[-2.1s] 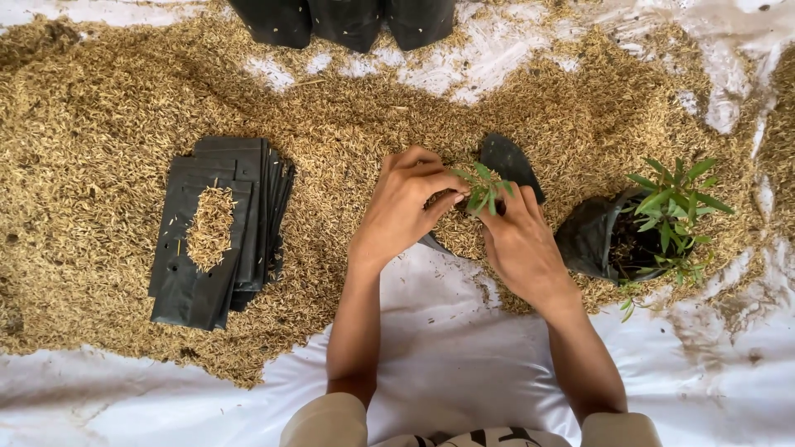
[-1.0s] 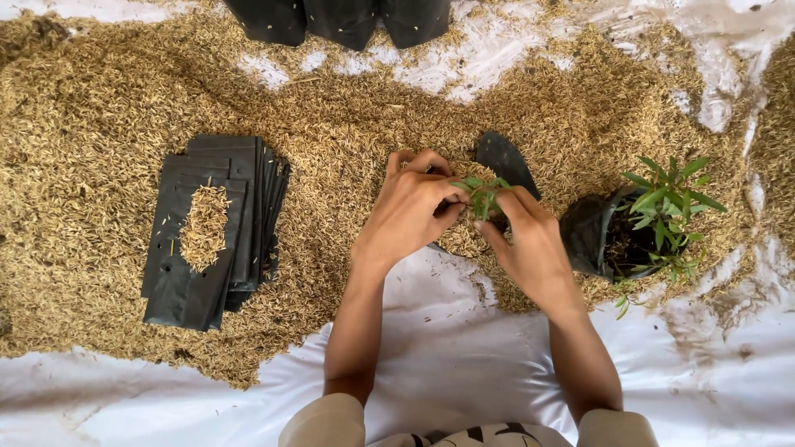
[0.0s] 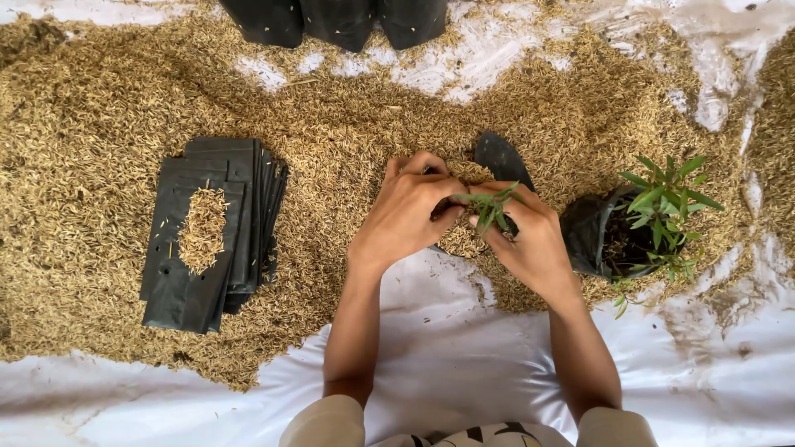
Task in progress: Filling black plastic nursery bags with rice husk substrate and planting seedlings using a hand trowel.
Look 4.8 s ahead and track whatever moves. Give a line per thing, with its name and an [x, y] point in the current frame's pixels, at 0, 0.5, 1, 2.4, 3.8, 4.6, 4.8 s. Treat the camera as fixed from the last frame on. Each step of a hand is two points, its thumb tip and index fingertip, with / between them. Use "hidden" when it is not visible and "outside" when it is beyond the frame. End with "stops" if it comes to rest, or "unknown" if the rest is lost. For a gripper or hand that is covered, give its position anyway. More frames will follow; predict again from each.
black hand trowel: [503, 161] [503, 161] [503, 161] [528, 138] [537, 81] [587, 126] [575, 174]
small green seedling: [489, 205] [488, 201] [489, 196] [477, 185] stops
left hand: [455, 212]/[463, 203] [442, 220]/[451, 193] [463, 214]/[470, 198] [465, 206]/[460, 197] [449, 187]/[443, 156] [448, 199]/[444, 156] [450, 225]/[448, 155]
right hand: [477, 218]/[468, 191] [483, 214]/[482, 199] [496, 214]/[486, 204] [587, 154]/[586, 137] [556, 80]/[567, 74] [629, 123]/[617, 112] [614, 166]/[600, 149]

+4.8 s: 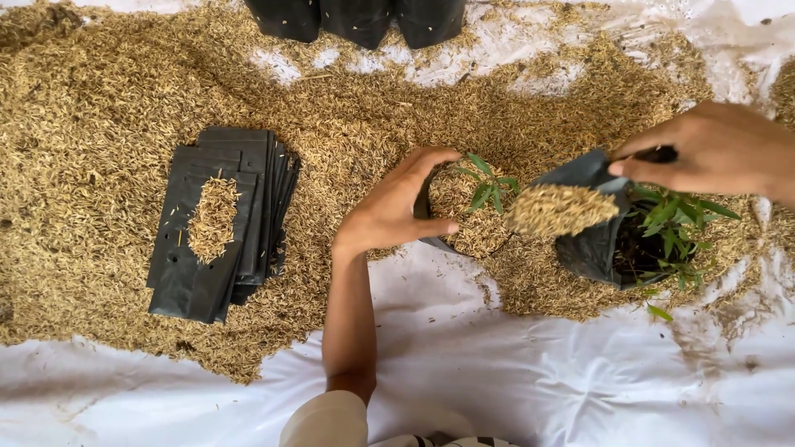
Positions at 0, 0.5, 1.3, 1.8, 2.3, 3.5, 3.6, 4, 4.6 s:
black hand trowel: [586, 180] [537, 207] [583, 209] [575, 128] [510, 55] [504, 107] [501, 114] [495, 128] [552, 170]
left hand: [460, 227]/[461, 156] [466, 259]/[475, 161] [461, 232]/[474, 164] [474, 219]/[466, 147] [447, 188]/[445, 138] [381, 116]/[429, 102] [382, 119]/[435, 106] [403, 129]/[454, 116] [420, 141]/[460, 111]
right hand: [626, 175]/[611, 157] [561, 206]/[562, 193] [612, 196]/[618, 176] [622, 103]/[627, 83] [540, 44]/[562, 40] [537, 105]/[528, 96] [535, 114]/[521, 104] [540, 137]/[522, 116] [596, 221]/[592, 212]

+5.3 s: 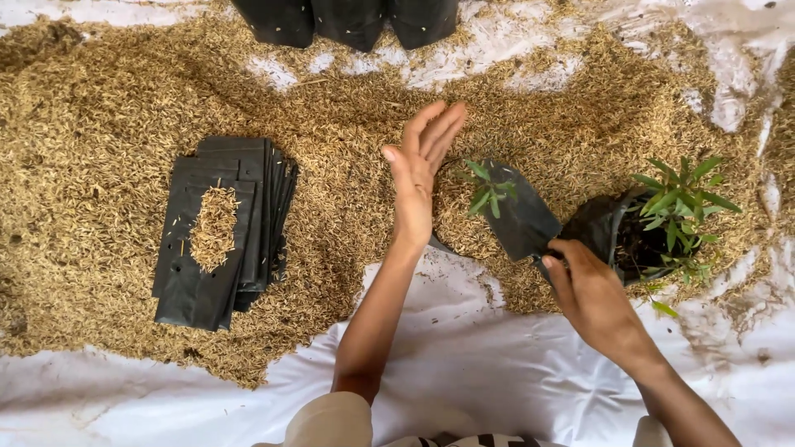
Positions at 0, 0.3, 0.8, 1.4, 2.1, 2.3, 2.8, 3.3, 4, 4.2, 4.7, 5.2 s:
black hand trowel: [523, 219] [527, 222] [518, 245] [513, 263] [489, 263] [505, 261] [522, 250] [530, 239] [505, 155] [494, 155] [478, 152] [435, 149]
left hand: [381, 149]/[445, 100] [385, 142]/[443, 100] [406, 140]/[463, 119] [462, 201]/[479, 191] [478, 203]/[484, 202] [477, 202]/[482, 201] [462, 202]/[478, 171] [471, 186]/[474, 159] [417, 136]/[447, 124] [416, 134]/[447, 118] [374, 128]/[412, 100] [301, 145]/[328, 107]
right hand: [549, 260]/[547, 246] [554, 269]/[550, 253] [549, 291]/[543, 275] [553, 309]/[546, 293] [528, 303]/[524, 283] [545, 304]/[543, 281] [563, 296]/[559, 275] [564, 286]/[566, 262] [533, 206]/[546, 178] [537, 196]/[543, 169] [530, 184]/[525, 156] [497, 142]/[472, 127]

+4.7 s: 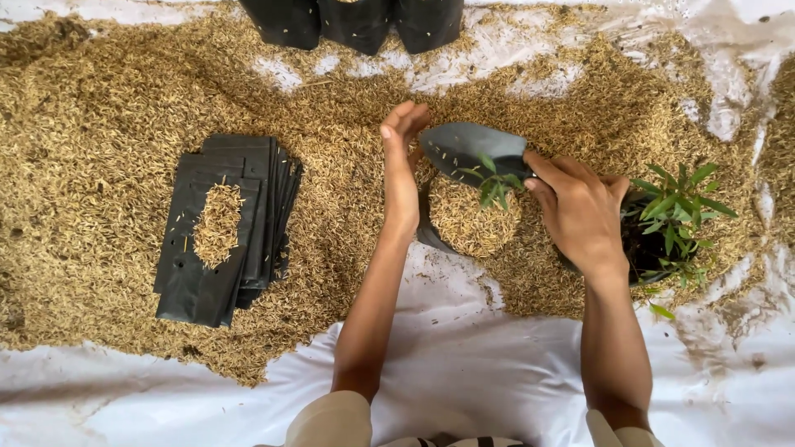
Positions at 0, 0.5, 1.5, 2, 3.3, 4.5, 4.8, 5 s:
black hand trowel: [481, 153] [438, 149] [480, 150] [524, 181] [555, 244] [526, 96] [593, 29] [652, 28]
left hand: [380, 127]/[416, 101] [308, 143]/[335, 106] [287, 140]/[319, 109] [308, 135]/[341, 107] [332, 122]/[367, 107] [316, 126]/[350, 110] stops
right hand: [531, 185]/[527, 158] [500, 143]/[475, 128] [529, 172]/[516, 159] [549, 223]/[553, 206] [611, 285]/[614, 248] [582, 80]/[559, 62] [661, 25]/[654, 17] [698, 40]/[698, 38]

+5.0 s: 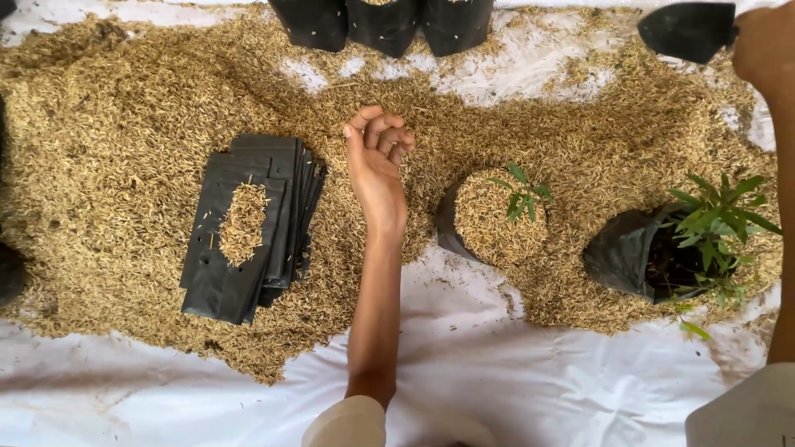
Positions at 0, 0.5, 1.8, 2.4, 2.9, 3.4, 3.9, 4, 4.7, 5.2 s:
black hand trowel: [691, 31] [640, 45] [596, 30] [530, 67] [535, 36] [518, 44] [557, 13] [552, 13] [535, 56] [488, 69]
right hand: [741, 44]/[740, 42] [691, 56]/[684, 51] [629, 55]/[640, 50] [577, 79]/[558, 63] [578, 49]/[569, 51] [559, 61]/[554, 58] [569, 50]/[556, 34] [574, 49]/[561, 32] [588, 62]/[564, 43] [536, 75]/[515, 64]

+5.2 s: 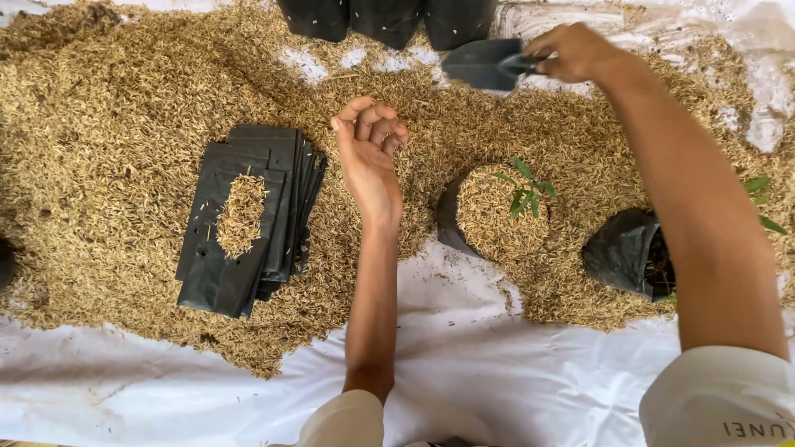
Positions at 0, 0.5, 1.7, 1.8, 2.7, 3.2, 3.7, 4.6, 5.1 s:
black hand trowel: [492, 65] [428, 83] [383, 85] [380, 90] [570, 67] [549, 115] [552, 126] [560, 135] [560, 135]
small green seedling: [527, 187] [527, 187] [527, 187] [527, 187] [527, 187] [527, 187] [527, 187] [508, 200] [504, 203]
black nursery bag filled with rice husks: [494, 212] [494, 212] [494, 212] [494, 212] [494, 212] [494, 212] [494, 212] [482, 225] [480, 226]
left hand: [336, 122]/[373, 104] [332, 123]/[367, 104] [302, 137]/[343, 109] [301, 136]/[342, 108] [319, 131]/[356, 109] [335, 124]/[365, 108] [443, 135]/[463, 134] [474, 145]/[506, 161] [455, 132]/[501, 152]
right hand: [540, 72]/[519, 59] [447, 95]/[432, 82] [424, 95]/[384, 79] [407, 98]/[375, 84] [632, 70]/[612, 51] [601, 148]/[567, 116] [572, 181]/[563, 152] [477, 269]/[519, 194] [454, 268]/[519, 207]

